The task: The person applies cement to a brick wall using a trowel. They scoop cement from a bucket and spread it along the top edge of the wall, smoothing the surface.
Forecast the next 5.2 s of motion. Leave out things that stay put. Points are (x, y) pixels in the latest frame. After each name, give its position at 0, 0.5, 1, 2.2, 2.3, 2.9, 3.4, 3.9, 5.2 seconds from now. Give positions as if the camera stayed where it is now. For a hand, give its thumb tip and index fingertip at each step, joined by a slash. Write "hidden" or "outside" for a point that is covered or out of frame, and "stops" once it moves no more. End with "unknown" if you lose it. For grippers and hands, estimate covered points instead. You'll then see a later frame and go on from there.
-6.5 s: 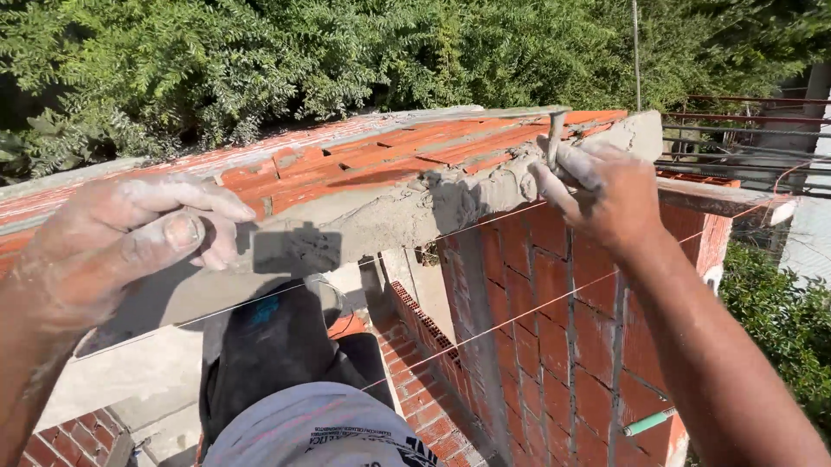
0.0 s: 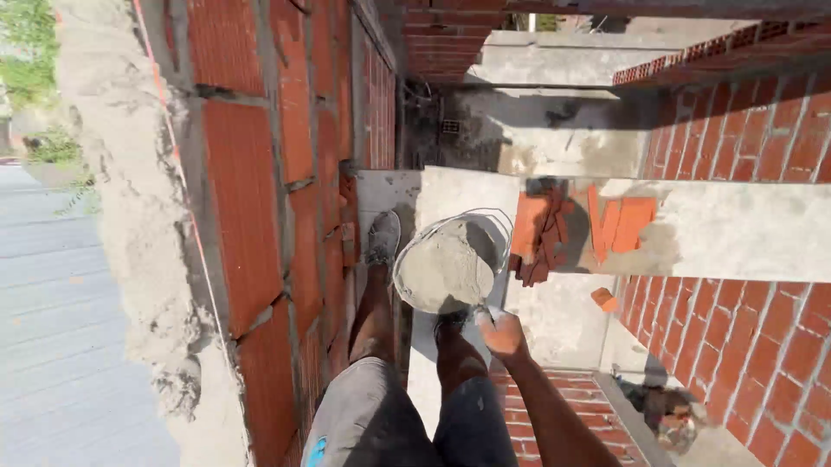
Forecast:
metal trowel with wooden handle: (470, 288) (208, 154) (154, 87) outside outside outside outside outside outside
right hand: (484, 315)/(485, 325) (174, 116)/(203, 146) (172, 63)/(205, 121) outside outside outside outside outside outside

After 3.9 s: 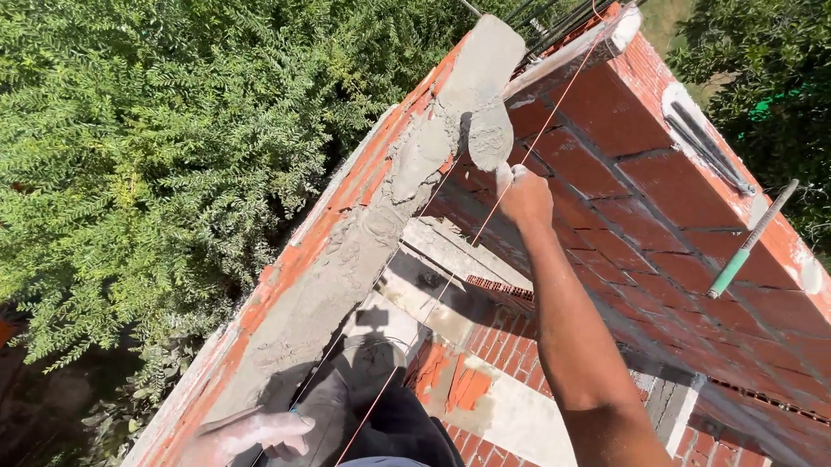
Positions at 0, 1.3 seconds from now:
metal trowel with wooden handle: (491, 137) (462, 172)
right hand: (502, 164)/(509, 191) (488, 195)/(512, 206)

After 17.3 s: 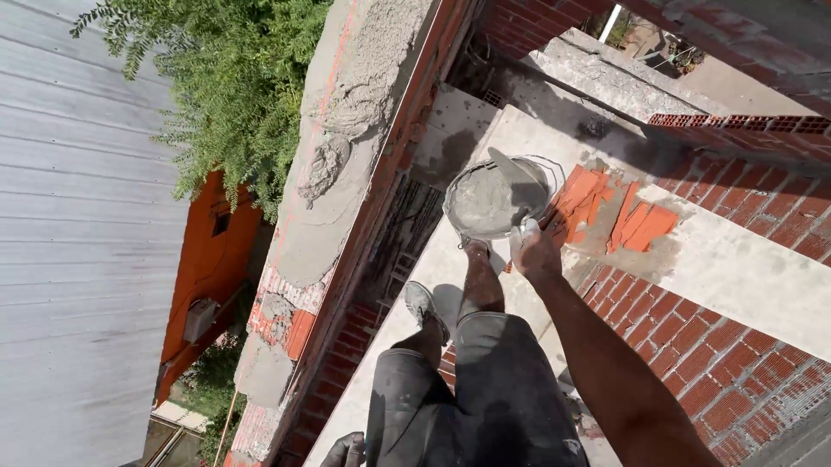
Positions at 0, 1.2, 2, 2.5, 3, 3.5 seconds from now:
metal trowel with wooden handle: (518, 185) (358, 134) (365, 119) (336, 210) (327, 226) (375, 123)
right hand: (510, 222)/(522, 224) (406, 201)/(442, 198) (403, 191)/(431, 193) (370, 227)/(413, 224) (361, 245)/(388, 262) (406, 155)/(438, 162)

